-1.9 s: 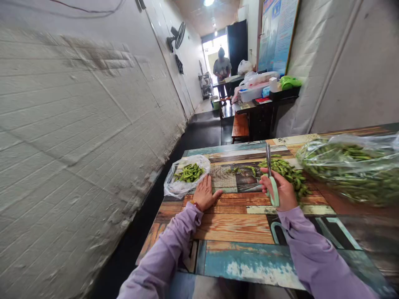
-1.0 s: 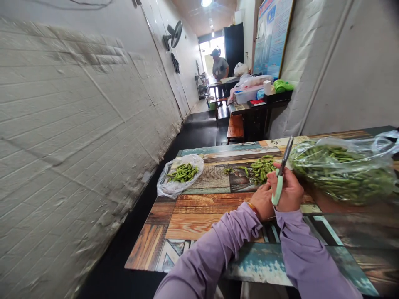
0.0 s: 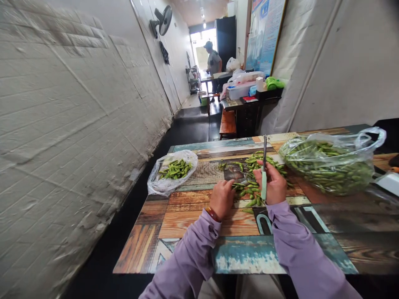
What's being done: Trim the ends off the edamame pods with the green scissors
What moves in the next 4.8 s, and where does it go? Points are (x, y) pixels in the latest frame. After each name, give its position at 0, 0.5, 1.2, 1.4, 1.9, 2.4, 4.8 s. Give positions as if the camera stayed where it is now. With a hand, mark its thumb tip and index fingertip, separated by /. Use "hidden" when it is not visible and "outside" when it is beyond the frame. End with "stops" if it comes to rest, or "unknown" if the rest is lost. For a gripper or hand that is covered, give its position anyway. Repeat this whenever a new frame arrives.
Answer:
green-handled scissors: (264, 170) (249, 180) (239, 186) (237, 193) (236, 192) (237, 189) hidden
green edamame pod: hidden (223, 184) (219, 182) (217, 181) (215, 183) (216, 180) hidden
left hand: (234, 191)/(237, 183) (222, 185)/(222, 183) (223, 185)/(223, 183) (221, 183)/(222, 181) (222, 184)/(223, 180) (222, 183)/(222, 181) (235, 192)/(234, 193)
right hand: (254, 173)/(258, 162) (240, 183)/(241, 171) (235, 190)/(234, 177) (234, 197)/(231, 181) (232, 199)/(230, 181) (233, 194)/(232, 181) unknown

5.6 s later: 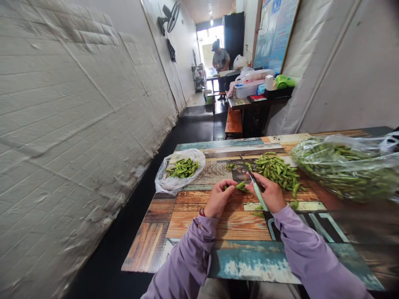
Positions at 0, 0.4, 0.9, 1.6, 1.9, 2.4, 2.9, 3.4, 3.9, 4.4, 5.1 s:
green-handled scissors: hidden (253, 182) (253, 187) (247, 190) (245, 193) (245, 192) (246, 190) (245, 190) (247, 189) (258, 181) (258, 181)
green edamame pod: (240, 185) (240, 188) (242, 197) (227, 180) (224, 184) (224, 184) (219, 180) (219, 180) (223, 179) hidden hidden
left hand: (238, 187)/(237, 185) (240, 189)/(241, 189) (243, 190)/(247, 201) (232, 182)/(230, 182) (234, 184)/(234, 184) (232, 183)/(231, 185) (226, 179)/(222, 178) (226, 180)/(222, 178) (225, 179)/(222, 178) (248, 193)/(248, 194) (246, 193)/(247, 192)

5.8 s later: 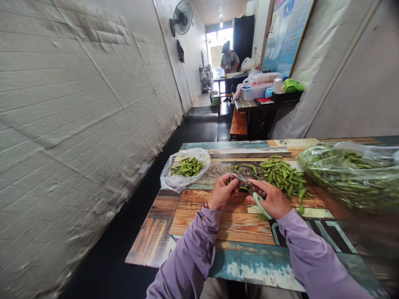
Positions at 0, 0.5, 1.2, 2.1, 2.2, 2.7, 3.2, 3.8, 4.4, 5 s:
green-handled scissors: (252, 189) (252, 190) (255, 189) (254, 190) (260, 186) (266, 182) (260, 185) (253, 189) (252, 191) (255, 189)
green edamame pod: hidden hidden hidden hidden hidden (249, 187) (236, 177) (228, 177) (230, 182) (227, 179)
left hand: (241, 180)/(241, 179) (241, 181)/(242, 181) (231, 176)/(228, 175) (235, 178)/(232, 177) (229, 175)/(228, 176) (246, 189)/(248, 190) (240, 178)/(240, 178) (236, 179)/(230, 177) (240, 183)/(239, 181) (236, 178)/(231, 178)
right hand: (249, 197)/(248, 182) (249, 199)/(247, 184) (250, 194)/(250, 178) (249, 194)/(248, 182) (253, 189)/(255, 177) (259, 183)/(260, 173) unknown

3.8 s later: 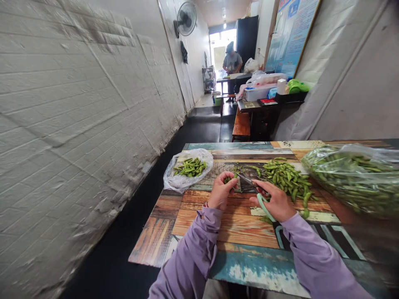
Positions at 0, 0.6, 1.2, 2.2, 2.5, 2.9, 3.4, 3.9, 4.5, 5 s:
green-handled scissors: (257, 191) (255, 193) (259, 190) (254, 193) (258, 193) (280, 178) (273, 180) (258, 193) stops
left hand: (240, 180)/(234, 178) (244, 184)/(242, 183) (240, 180)/(234, 179) (240, 181)/(236, 182) (239, 180)/(234, 180) (247, 181)/(244, 181) (258, 193)/(260, 193) (243, 182)/(239, 181) (245, 185)/(243, 185) (244, 184)/(242, 186)
right hand: (253, 197)/(252, 182) (252, 201)/(250, 186) (255, 195)/(254, 181) (251, 200)/(250, 185) (253, 196)/(252, 183) (273, 180)/(275, 170) (265, 182)/(267, 171) (254, 197)/(252, 182) (253, 202)/(250, 186) (253, 201)/(251, 186)

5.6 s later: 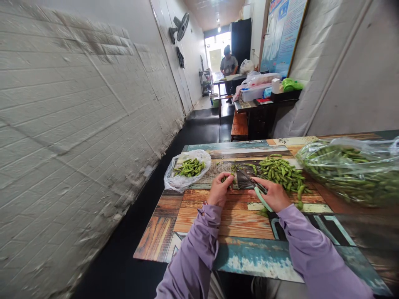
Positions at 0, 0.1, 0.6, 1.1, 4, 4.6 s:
green-handled scissors: (256, 187) (255, 186) (251, 187) (251, 188) hidden (270, 174)
left hand: (235, 176)/(232, 177) (233, 175)/(229, 175) (234, 176)/(229, 177) (232, 177)/(229, 177) (240, 186)/(241, 187) (242, 193)/(242, 195)

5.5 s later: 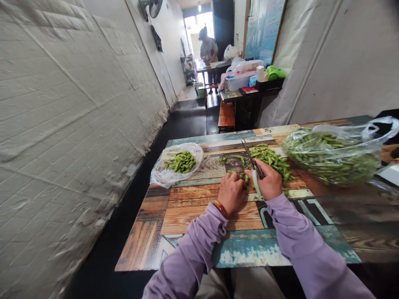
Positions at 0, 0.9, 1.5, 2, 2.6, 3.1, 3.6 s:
green-handled scissors: (253, 169) (241, 181) (240, 185) (242, 178) (239, 183) (239, 184) (243, 177)
green edamame pod: (244, 178) (223, 174) (221, 179) (222, 175) (220, 178) (221, 179) (218, 174)
left hand: (245, 190)/(246, 188) (225, 174)/(226, 174) (229, 178)/(230, 180) (224, 175)/(224, 173) (226, 176)/(225, 175) (225, 176)/(224, 178) (219, 173)/(217, 172)
right hand: (248, 171)/(252, 160) (237, 188)/(236, 173) (237, 192)/(234, 178) (239, 185)/(238, 172) (237, 190)/(234, 176) (237, 190)/(233, 178) (238, 183)/(238, 172)

